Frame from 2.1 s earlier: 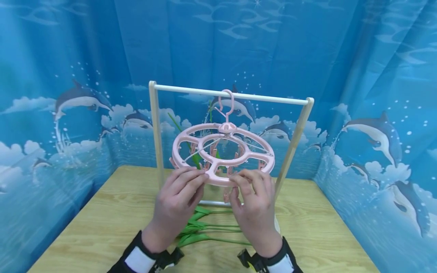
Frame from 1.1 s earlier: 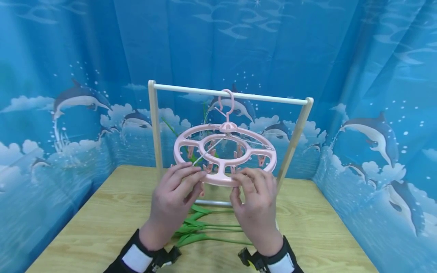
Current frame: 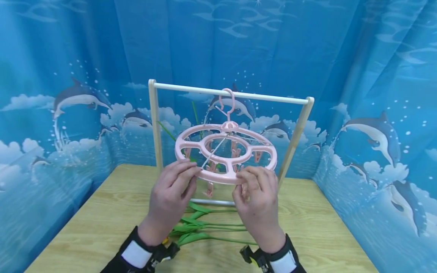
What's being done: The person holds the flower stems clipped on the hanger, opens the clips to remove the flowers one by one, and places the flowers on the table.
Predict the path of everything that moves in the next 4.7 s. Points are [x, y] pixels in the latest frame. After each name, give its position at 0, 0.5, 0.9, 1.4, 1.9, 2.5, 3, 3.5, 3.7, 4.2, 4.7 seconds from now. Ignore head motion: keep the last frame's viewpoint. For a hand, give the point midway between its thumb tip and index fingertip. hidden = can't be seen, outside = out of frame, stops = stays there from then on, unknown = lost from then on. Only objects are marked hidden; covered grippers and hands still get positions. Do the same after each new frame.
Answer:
left hand: [198, 173] [206, 180] [194, 171] [201, 176] [196, 172] [198, 172] [203, 177] [195, 172] [194, 170] [200, 175] [202, 190]

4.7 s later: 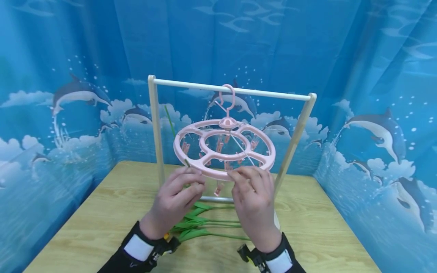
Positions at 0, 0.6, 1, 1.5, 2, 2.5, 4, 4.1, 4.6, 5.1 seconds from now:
pale blue tulip with green stem: [188, 165] [188, 165] [188, 165] [188, 165] [188, 165] [188, 165] [188, 165] [188, 165] [217, 190] [213, 185]
left hand: [203, 188] [186, 167] [191, 170] [202, 177] [190, 164] [199, 171] [207, 183] [213, 188] [216, 192] [211, 191]
right hand: [232, 176] [239, 174] [235, 175] [235, 175] [239, 173] [237, 175] [245, 169] [244, 170] [243, 170] [276, 166]

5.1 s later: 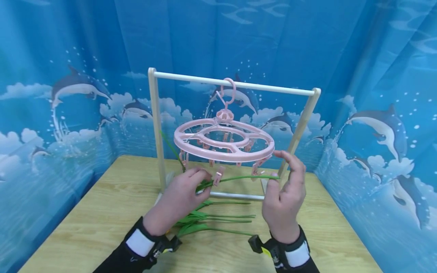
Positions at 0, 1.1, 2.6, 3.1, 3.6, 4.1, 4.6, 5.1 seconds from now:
pale blue tulip with green stem: [213, 183] [216, 184] [223, 184] [223, 183] [222, 179] [221, 180] [217, 184] [219, 185]
right hand: [278, 164] [231, 177] [236, 174] [233, 176] [238, 182] [242, 182] [239, 187] [236, 189]

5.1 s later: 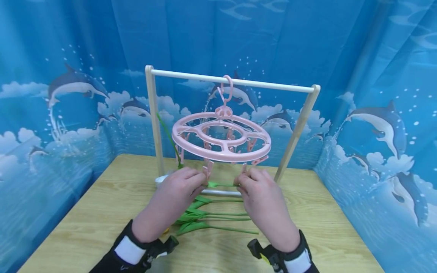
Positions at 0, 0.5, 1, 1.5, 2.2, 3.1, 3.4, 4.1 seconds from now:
pale blue tulip with green stem: [214, 185] [214, 187] [215, 189] [215, 192] [215, 195] [215, 197] stops
left hand: [207, 188] [208, 191] [210, 193] [208, 196] [208, 198] [209, 200] stops
right hand: [235, 187] [234, 190] [234, 192] [233, 194] [231, 197] [231, 199] stops

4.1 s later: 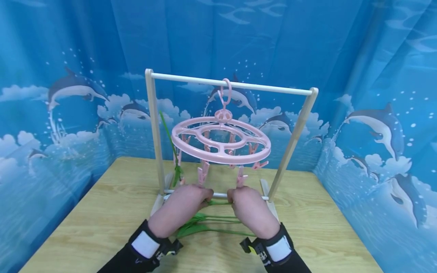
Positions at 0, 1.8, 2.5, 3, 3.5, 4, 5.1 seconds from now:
left hand: [209, 204] [209, 206] [205, 213] [207, 213] [204, 217] [203, 219] [202, 223]
right hand: [229, 203] [228, 210] [228, 213] [227, 215] [227, 218] stops

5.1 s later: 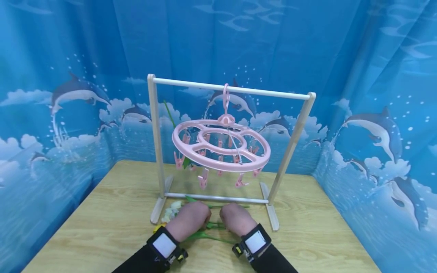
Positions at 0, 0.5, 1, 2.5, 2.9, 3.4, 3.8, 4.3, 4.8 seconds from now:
left hand: [202, 225] [206, 227] [209, 225] [195, 165] [201, 170] [198, 166] [194, 164] [202, 170] [193, 165]
right hand: [225, 223] [226, 226] [224, 223] [239, 172] [237, 172] [240, 170] [242, 170] [235, 170] [240, 172]

